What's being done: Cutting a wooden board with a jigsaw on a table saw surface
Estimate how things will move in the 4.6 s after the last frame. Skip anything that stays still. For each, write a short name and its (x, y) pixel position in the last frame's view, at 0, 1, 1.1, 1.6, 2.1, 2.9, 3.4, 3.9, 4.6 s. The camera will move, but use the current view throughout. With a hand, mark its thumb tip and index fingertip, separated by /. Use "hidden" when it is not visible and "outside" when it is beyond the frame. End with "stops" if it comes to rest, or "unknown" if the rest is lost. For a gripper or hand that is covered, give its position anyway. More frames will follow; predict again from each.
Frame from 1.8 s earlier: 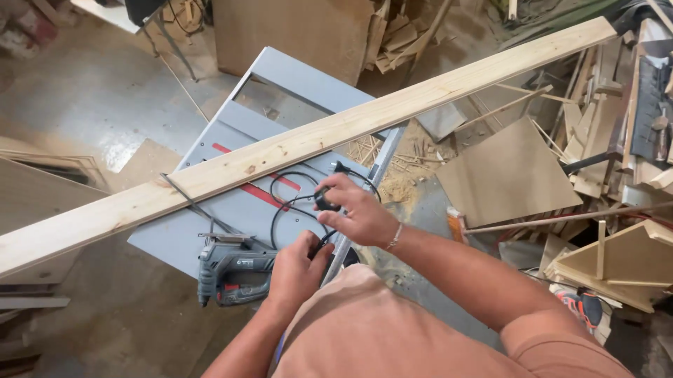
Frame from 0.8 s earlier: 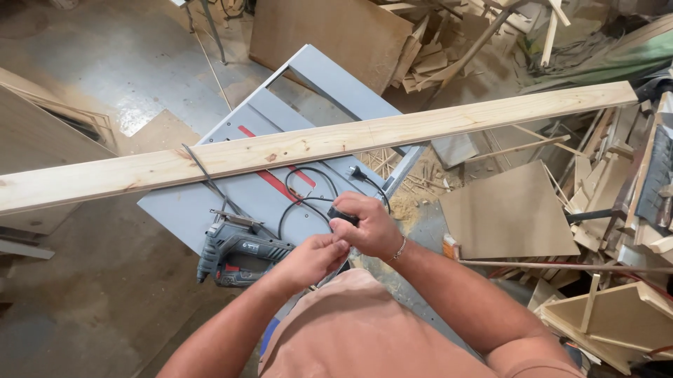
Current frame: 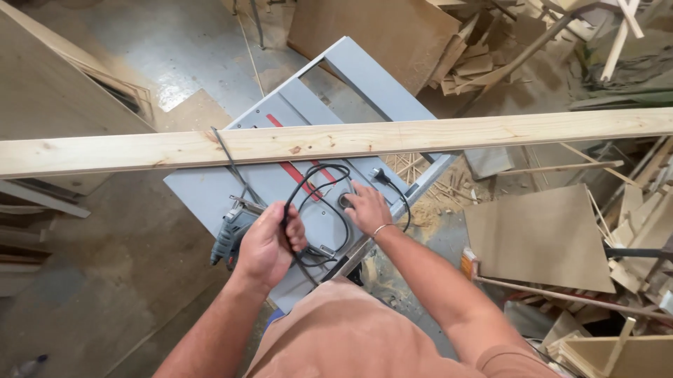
black jigsaw power cord with plug: (307, 184) (317, 157) (311, 172) (314, 179) (314, 192) (353, 148) (315, 213) (280, 190) (354, 226)
left hand: (279, 205)/(296, 212) (302, 129)/(313, 149) (285, 130)/(296, 147) (271, 200)/(288, 208) (273, 230)/(281, 249) (161, 245)/(171, 256) (284, 234)/(257, 176) (77, 264)/(98, 270) (348, 232)/(349, 216)
right hand: (346, 210)/(347, 198) (317, 186)/(321, 216) (316, 205)/(323, 233) (362, 207)/(362, 204) (325, 155)/(323, 153) (594, 33)/(596, 43) (362, 170)/(372, 189) (484, 128)/(486, 135) (373, 229)/(365, 220)

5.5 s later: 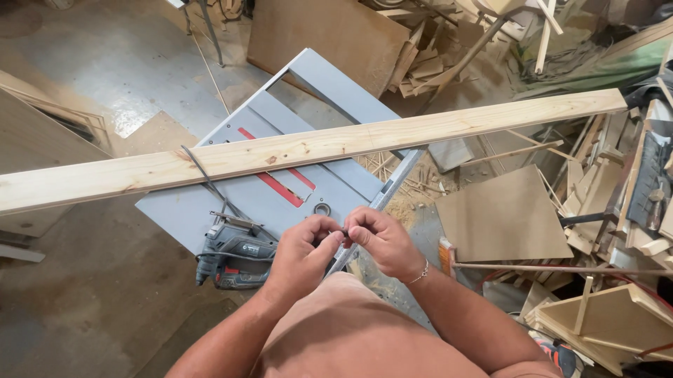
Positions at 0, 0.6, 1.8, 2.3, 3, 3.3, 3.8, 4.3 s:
black jigsaw power cord with plug: (343, 233) (349, 244) (291, 201) (335, 230) (332, 240) (338, 241) (340, 262) (343, 255)
left hand: (338, 235)/(342, 231) (338, 245)/(352, 235) (280, 193)/(283, 192) (333, 220)/(336, 219) (322, 225)/(326, 224) (326, 228)/(329, 226) (331, 243)/(332, 246) (330, 239)/(328, 239)
right hand: (347, 227)/(348, 238) (354, 240)/(356, 247) (377, 214)/(392, 229) (358, 226)/(352, 217) (335, 255)/(339, 253) (341, 241)/(336, 233) (347, 249)/(341, 241) (356, 284)/(360, 287)

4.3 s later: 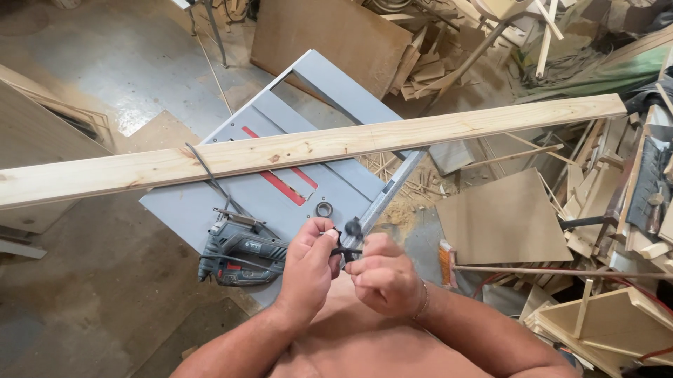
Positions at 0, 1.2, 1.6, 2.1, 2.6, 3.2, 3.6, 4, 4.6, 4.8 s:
black jigsaw power cord with plug: (345, 250) (344, 240) (359, 253) (373, 245) (385, 240) (376, 258) (380, 257) (371, 251) (367, 257) (369, 261)
left hand: (332, 235)/(331, 235) (327, 236)/(333, 249) (341, 265)/(338, 277) (349, 245)/(356, 256) (366, 237)/(372, 247) (368, 247)/(377, 260) (368, 252)/(371, 254) (350, 234)/(354, 233) (360, 241)/(358, 254) (361, 242)/(354, 251)
right hand: (358, 278)/(362, 281) (358, 249)/(348, 234) (360, 225)/(355, 220) (396, 260)/(378, 249) (398, 254)/(382, 246) (392, 254)/(385, 247) (390, 254)/(380, 251) (383, 255)/(379, 252) (370, 263)/(375, 270) (377, 270)/(386, 280)

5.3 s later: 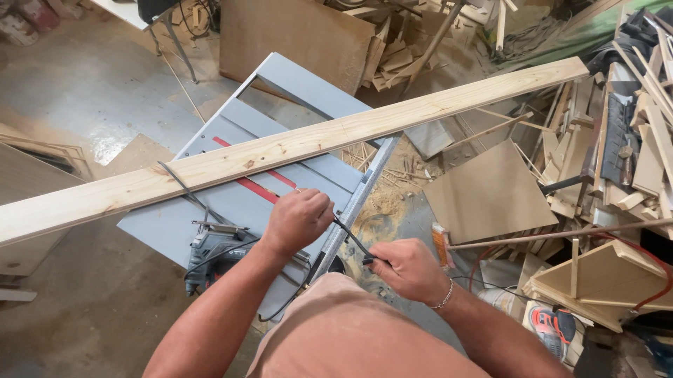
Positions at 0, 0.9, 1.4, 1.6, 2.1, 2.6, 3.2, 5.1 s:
black jigsaw power cord with plug: (351, 235) (376, 242) (343, 243) (341, 244) (359, 221) (338, 213) (316, 252) (227, 258)
roll of black electrical tape: (305, 209) (305, 209) (305, 209) (305, 209) (305, 211) (305, 212) (242, 295) outside
left hand: (330, 202)/(319, 212) (394, 236)/(395, 231) (378, 130)/(359, 149) (385, 126)/(380, 130) (399, 167)/(399, 157) (303, 211)/(297, 212) (244, 296)/(240, 294) outside
right hand: (368, 257)/(377, 267) (384, 234)/(381, 232) (386, 246)/(380, 237) (385, 245)/(379, 241) (389, 217)/(386, 220) (359, 200)/(359, 184) (327, 240)/(324, 225) (260, 254)/(242, 237)

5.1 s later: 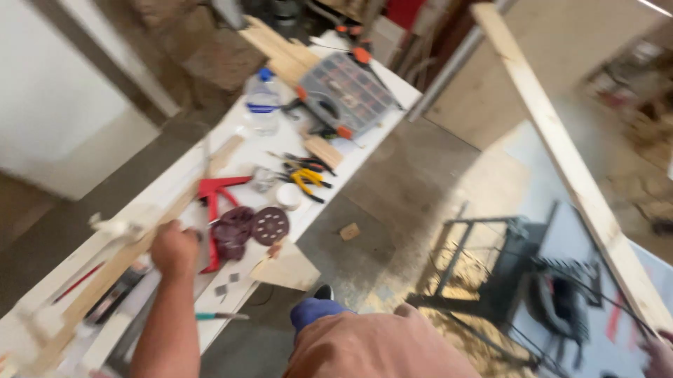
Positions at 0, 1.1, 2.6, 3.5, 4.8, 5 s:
black jigsaw power cord with plug: (620, 310) outside (615, 292) (597, 259) outside outside
gray extension cord with socket: (598, 247) (598, 247) (618, 323) (628, 263) outside outside
left hand: (190, 230)/(181, 228) outside (620, 296)/(609, 304) (605, 255)/(606, 266) outside outside
right hand: (650, 347)/(659, 329) outside outside outside/(670, 277) outside outside

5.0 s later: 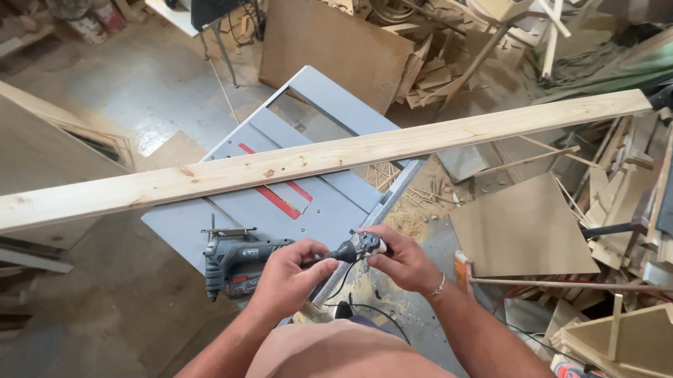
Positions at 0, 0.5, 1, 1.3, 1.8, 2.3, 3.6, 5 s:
dark teal jigsaw: (240, 262) (240, 262) (240, 262) (240, 262) (240, 262) (250, 260) (283, 249) hidden
black jigsaw power cord with plug: (332, 255) (358, 264) (364, 285) (366, 301) (360, 317) (327, 314) hidden hidden
gray extension cord with socket: (368, 244) (386, 256) (387, 276) (390, 295) (382, 312) (381, 308) hidden hidden
long pine board: (321, 158) (321, 158) (321, 158) (321, 158) (321, 158) (321, 158) (321, 158) (217, 224)
left hand: (334, 262)/(329, 263) (358, 270)/(352, 276) (371, 293)/(349, 296) (371, 308)/(347, 313) (373, 321)/(349, 332) (262, 259)/(247, 254) (221, 244)/(225, 248) (37, 299)/(63, 296)
right hand: (367, 257)/(359, 233) (392, 274)/(382, 241) (385, 295)/(384, 270) (383, 321)/(389, 296) (376, 339)/(386, 316) (384, 316)/(390, 310) (272, 284)/(273, 266) unknown

